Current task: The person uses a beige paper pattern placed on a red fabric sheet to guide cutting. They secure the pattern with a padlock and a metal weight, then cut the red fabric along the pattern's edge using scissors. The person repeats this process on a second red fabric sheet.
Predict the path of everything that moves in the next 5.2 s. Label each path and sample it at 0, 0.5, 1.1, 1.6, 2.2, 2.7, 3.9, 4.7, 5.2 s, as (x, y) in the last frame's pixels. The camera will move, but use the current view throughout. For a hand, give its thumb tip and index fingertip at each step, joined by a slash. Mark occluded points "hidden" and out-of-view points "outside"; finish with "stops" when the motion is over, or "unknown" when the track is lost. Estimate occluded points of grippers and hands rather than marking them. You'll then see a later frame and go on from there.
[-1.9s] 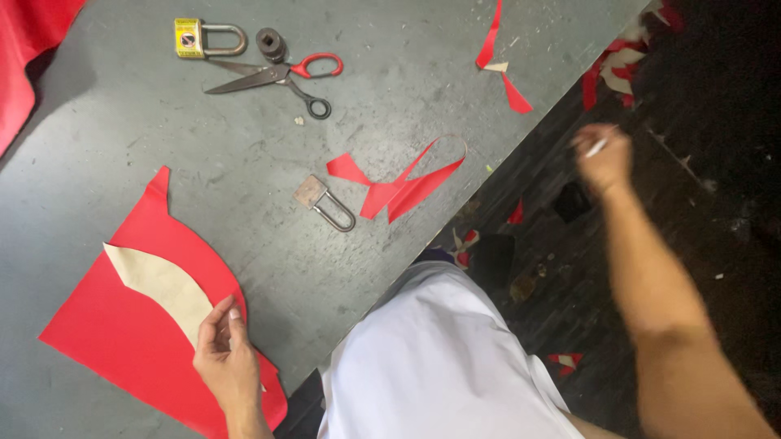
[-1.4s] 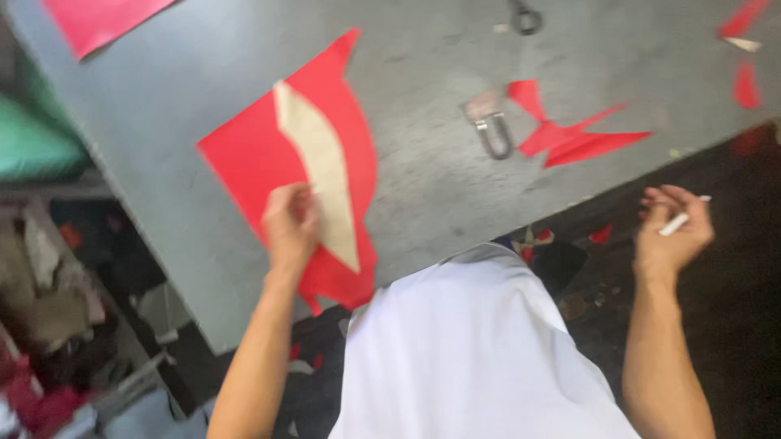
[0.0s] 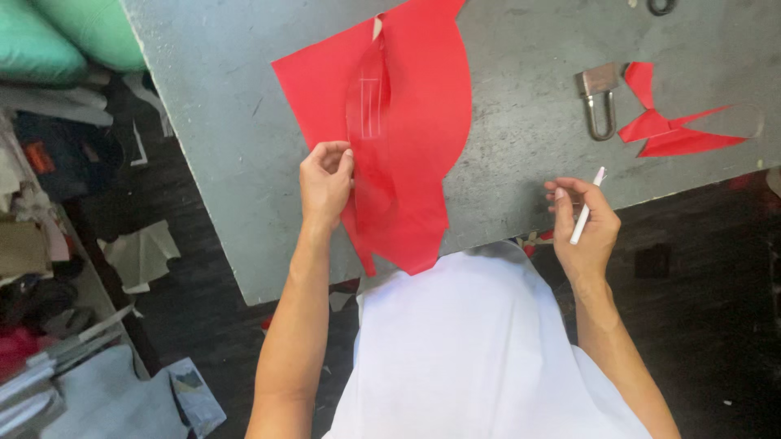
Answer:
beige curved pattern piece: (371, 128) (376, 130) (458, 115) (479, 88) (479, 72) stops
white marking pen: (587, 206) (584, 202) (550, 198) (501, 179) (502, 172) (499, 170) outside outside (571, 92)
round metal weight: outside outside outside outside outside outside outside outside (526, 88)
left hand: (349, 151)/(351, 148) (369, 164)/(357, 135) (437, 142)/(427, 93) (460, 98)/(463, 21) (458, 106)/(469, 24) (443, 176)/(456, 131) (445, 187)/(452, 132) (449, 187)/(449, 110) (450, 191)/(460, 128)
right hand: (560, 191)/(558, 181) (557, 187)/(555, 177) (523, 188)/(523, 174) (464, 184)/(484, 150) (455, 180)/(489, 137) (451, 179)/(487, 135) outside outside (520, 100)/(548, 58)

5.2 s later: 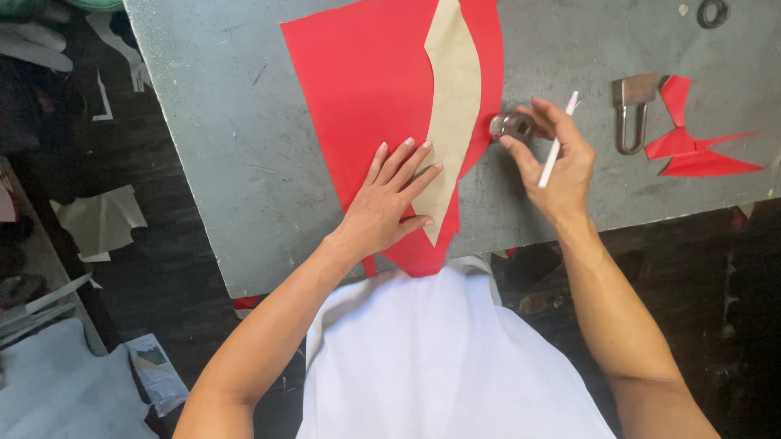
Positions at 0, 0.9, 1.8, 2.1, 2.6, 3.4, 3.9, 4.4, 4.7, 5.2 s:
white marking pen: (558, 140) (653, 149) (599, 90) (487, 50) (466, 10) outside (641, 19) (483, 131) (489, 125) (603, 98)
round metal weight: (512, 127) (448, 210) stops
rusty metal padlock: (633, 109) (638, 119) (562, 92) (476, 65) (477, 54) (479, 38) stops
padlock with yellow label: outside outside outside outside outside outside (577, 34) (468, 159) (477, 152) (543, 139)
left hand: (427, 227)/(441, 166) (435, 194)/(442, 154) (462, 164)/(470, 107) (464, 166)/(471, 106) (468, 164)/(479, 136) (464, 172)/(479, 143) (466, 178)/(479, 89) (469, 177)/(476, 88) (469, 177)/(475, 109) (473, 175)/(491, 121)
right hand: (505, 142)/(537, 102) (606, 138)/(645, 112) (562, 118)/(574, 74) (491, 71)/(485, 65) (452, 60)/(451, 10) outside (575, 77)/(606, 28) (488, 155)/(477, 118) (462, 160)/(464, 114) (594, 119)/(587, 95)

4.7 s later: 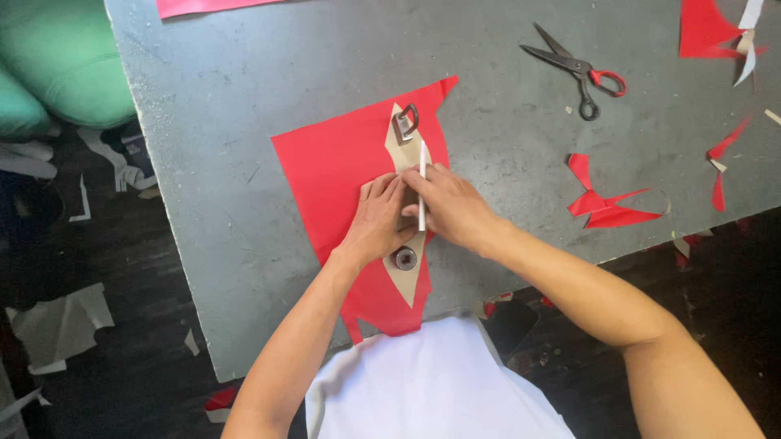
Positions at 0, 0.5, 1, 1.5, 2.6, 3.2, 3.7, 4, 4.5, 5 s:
white marking pen: (422, 185) (507, 160) (534, 138) (534, 138) hidden hidden hidden hidden hidden hidden
padlock with yellow label: (409, 201) (431, 169) stops
scissors with red and black handles: (578, 67) (578, 67) (578, 67) (586, 104) (452, 324) (449, 325) (447, 320) (448, 321) (440, 311) (433, 307)
left hand: (415, 230)/(411, 175) (418, 228)/(425, 182) (423, 250)/(402, 200) (413, 269)/(422, 233) (407, 247)/(424, 205) (404, 254)/(424, 203) (404, 255)/(425, 202) (404, 255)/(425, 203) (405, 255)/(425, 203) (419, 256)/(424, 203)
right hand: (405, 215)/(401, 178) (505, 175)/(494, 158) (560, 139)/(554, 121) (595, 121)/(595, 105) (471, 389)/(468, 365) (460, 384)/(462, 364) (455, 379)/(459, 362) (454, 377)/(458, 361) (447, 371)/(450, 355) (436, 362)/(440, 346)

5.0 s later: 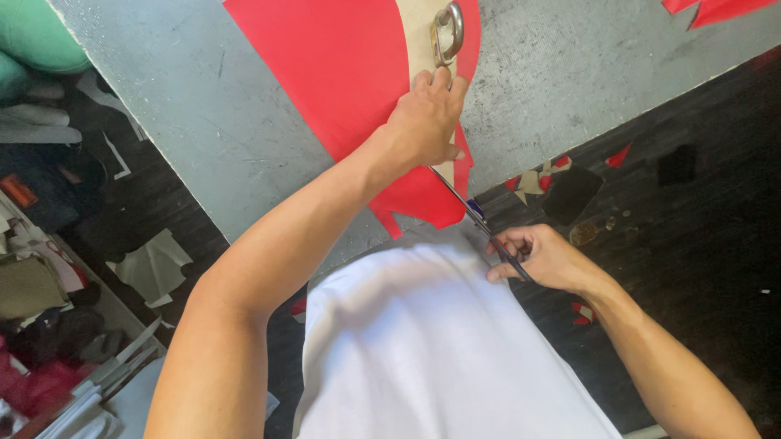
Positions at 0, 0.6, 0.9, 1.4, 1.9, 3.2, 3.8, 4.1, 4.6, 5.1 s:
scissors with red and black handles: (478, 222) (470, 218) (465, 213) (460, 208) (475, 264) (460, 237) (462, 231) (464, 226) (465, 215) (465, 204)
left hand: (458, 160)/(455, 89) (468, 159)/(450, 95) (470, 159)/(450, 96) (467, 156)/(450, 93) (450, 165)/(461, 97) (437, 173)/(455, 108) (443, 168)/(457, 106) (439, 157)/(458, 107) (439, 159)/(462, 102) (439, 161)/(463, 102)
right hand: (489, 279)/(494, 260) (476, 270)/(479, 255) (468, 262)/(469, 247) (462, 254)/(463, 239) (478, 322)/(468, 300) (433, 286)/(446, 272) (434, 277)/(448, 265) (434, 270)/(448, 261) (436, 258)/(448, 248) (433, 253)/(447, 241)

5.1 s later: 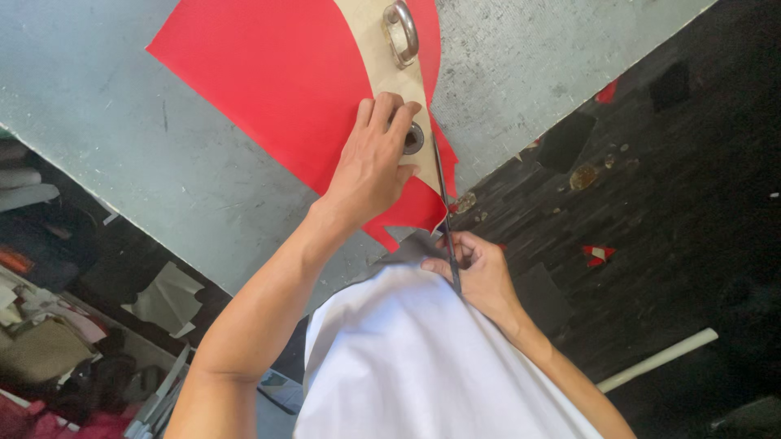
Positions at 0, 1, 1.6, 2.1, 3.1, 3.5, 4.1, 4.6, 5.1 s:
padlock with yellow label: (400, 34) (403, 37) (362, 60) (370, 68) stops
scissors with red and black handles: (445, 213) (446, 199) (442, 196) (443, 196) (448, 183) (449, 172) (445, 159) (443, 145) (442, 130)
left hand: (409, 173)/(418, 108) (432, 107)/(395, 6) (346, 100)/(326, 52) (396, 142)/(379, 82) (410, 90)/(413, 43) (414, 123)/(417, 49) (413, 129)/(405, 26) (414, 132)/(403, 29) (411, 133)/(393, 8)
right hand: (424, 266)/(437, 248) (427, 251)/(438, 239) (422, 249)/(431, 230) (422, 249)/(433, 236) (428, 236)/(438, 219) (427, 228)/(440, 219) (425, 219)/(433, 203) (426, 204)/(433, 189) (424, 190)/(431, 177)

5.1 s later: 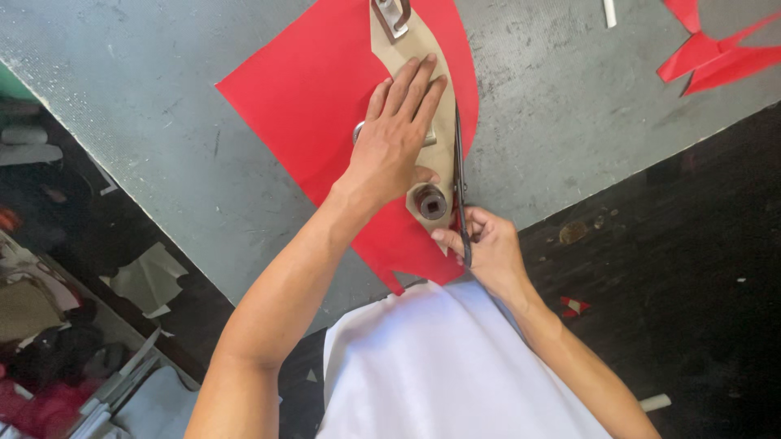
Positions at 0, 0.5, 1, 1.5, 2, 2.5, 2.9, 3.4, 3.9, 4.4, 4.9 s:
scissors with red and black handles: (460, 185) (463, 171) (468, 158) (469, 142) (466, 134) (468, 118) (465, 102) (458, 91) (451, 78) (447, 65) (440, 56)
left hand: (432, 183)/(442, 80) (424, 188)/(436, 77) (422, 189)/(433, 79) (420, 189)/(430, 78) (414, 187)/(427, 75) stops
right hand: (435, 235)/(442, 224) (443, 225)/(454, 218) (455, 216)/(467, 207) (463, 201)/(474, 191) (464, 193)/(471, 184) (470, 176)/(482, 164) (470, 163)/(487, 150) (464, 152)/(480, 137) (459, 140)/(475, 122) (457, 125)/(471, 108) (450, 115)/(466, 100)

